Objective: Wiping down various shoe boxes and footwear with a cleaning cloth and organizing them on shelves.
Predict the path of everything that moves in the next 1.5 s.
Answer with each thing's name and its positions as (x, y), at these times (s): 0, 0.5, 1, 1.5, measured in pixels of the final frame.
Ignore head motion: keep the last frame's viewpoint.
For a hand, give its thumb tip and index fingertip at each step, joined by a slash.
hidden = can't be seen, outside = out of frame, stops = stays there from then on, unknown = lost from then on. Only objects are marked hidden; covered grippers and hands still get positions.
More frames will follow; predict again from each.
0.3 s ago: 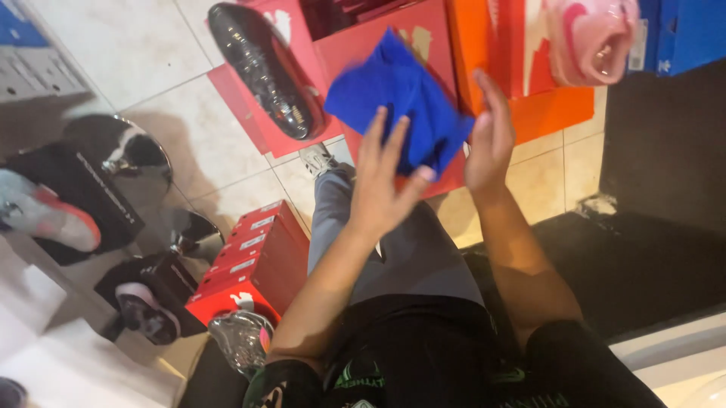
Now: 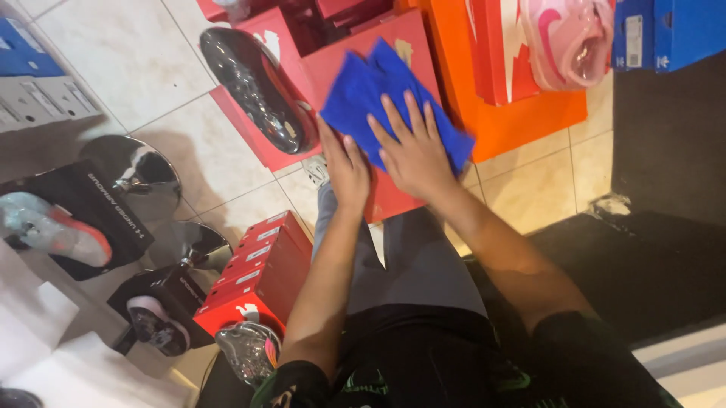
blue cleaning cloth: (391, 104) (420, 59) (443, 153) (399, 113)
right hand: (382, 152)/(369, 118) (402, 34)/outside (428, 147)/(445, 126) (374, 142)/(379, 98)

